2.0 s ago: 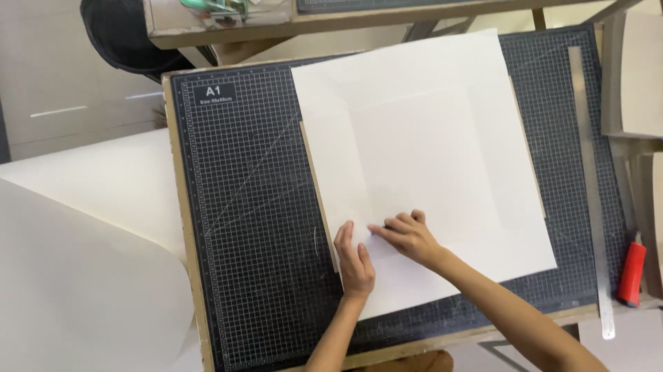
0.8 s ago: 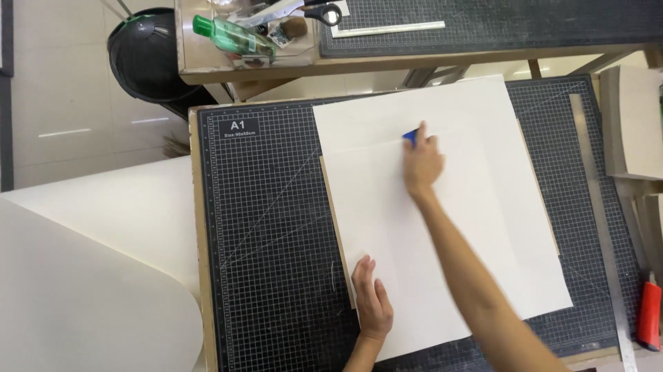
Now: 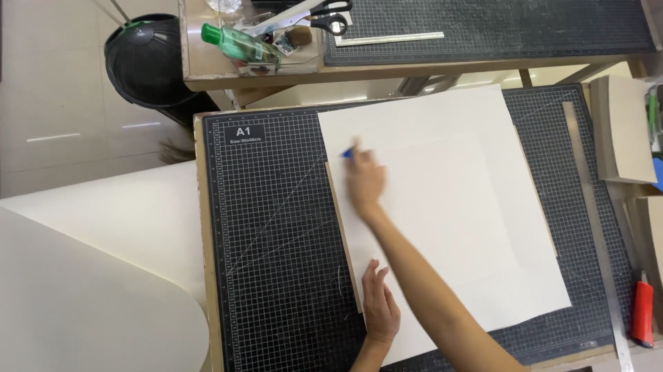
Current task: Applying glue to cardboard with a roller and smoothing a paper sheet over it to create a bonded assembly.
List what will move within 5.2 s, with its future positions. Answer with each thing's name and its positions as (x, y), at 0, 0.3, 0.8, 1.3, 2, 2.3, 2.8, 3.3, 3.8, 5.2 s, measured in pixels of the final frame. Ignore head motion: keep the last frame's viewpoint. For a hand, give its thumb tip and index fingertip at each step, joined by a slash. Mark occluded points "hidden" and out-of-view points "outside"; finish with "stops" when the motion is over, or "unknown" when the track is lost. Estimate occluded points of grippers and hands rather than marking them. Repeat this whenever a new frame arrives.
blue squeegee with black edge: (349, 154) (343, 193) (371, 155) (506, 282) (511, 268) (503, 251) (473, 145) (503, 283) (489, 166) (495, 181)
white paper sheet bonded to cardboard panels: (440, 221) (440, 221) (440, 221) (440, 221) (456, 213) (460, 213) (460, 218) (461, 250) stops
left hand: (381, 284)/(388, 270) (444, 338)/(440, 340) (443, 351)/(452, 333) (489, 262)/(501, 259) (542, 246)/(556, 230) (543, 248)/(554, 235) (542, 249)/(550, 236) (559, 267)/(547, 253) (488, 227)/(475, 202) (491, 229)/(478, 203)
right hand: (348, 159)/(356, 138) (361, 189)/(339, 182) (372, 162)/(364, 142) (511, 294)/(524, 273) (508, 279)/(515, 264) (499, 258)/(507, 247) (466, 146)/(472, 141) (499, 287)/(509, 282) (479, 171)/(491, 159) (485, 187)/(496, 174)

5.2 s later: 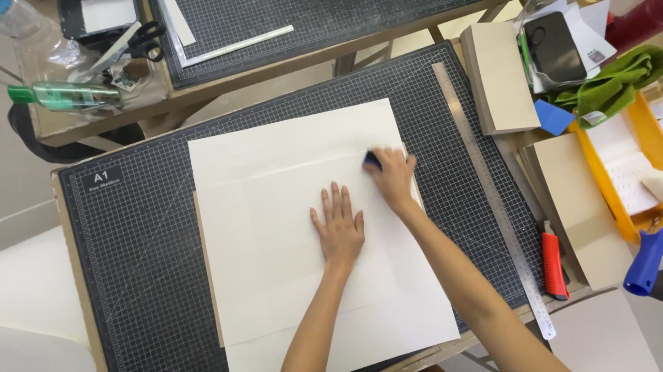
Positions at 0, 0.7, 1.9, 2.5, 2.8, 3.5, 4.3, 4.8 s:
blue squeegee with black edge: (373, 160) (373, 168) (425, 266) (473, 244) stops
white paper sheet bonded to cardboard panels: (316, 242) (316, 242) (316, 242) (315, 244) (316, 244) (260, 267) (283, 253) (283, 253)
left hand: (360, 212)/(346, 189) (360, 211)/(346, 188) (275, 232)/(268, 216) (218, 255)/(199, 265) (235, 273)/(217, 259) outside unknown
right hand: (363, 168)/(371, 153) (362, 177)/(370, 159) (420, 276)/(420, 265) (406, 288)/(418, 269) (407, 291)/(417, 273) (445, 310)/(451, 292) (470, 278)/(465, 267) (471, 294)/(467, 280)

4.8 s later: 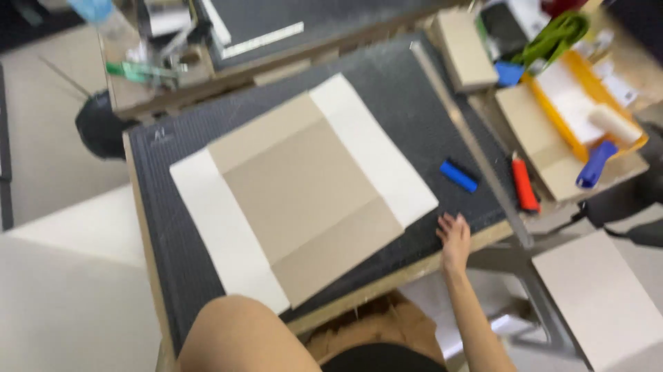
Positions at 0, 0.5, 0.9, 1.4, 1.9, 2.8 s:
narrow cardboard panel: (466, 50) (466, 50) (466, 50) (466, 50) (470, 55) (395, 85)
right hand: (462, 222)/(460, 217) (529, 245)/(528, 237) (623, 254)/(631, 244) (461, 87)/(475, 80) (455, 88)/(477, 78) (432, 130)/(396, 121)

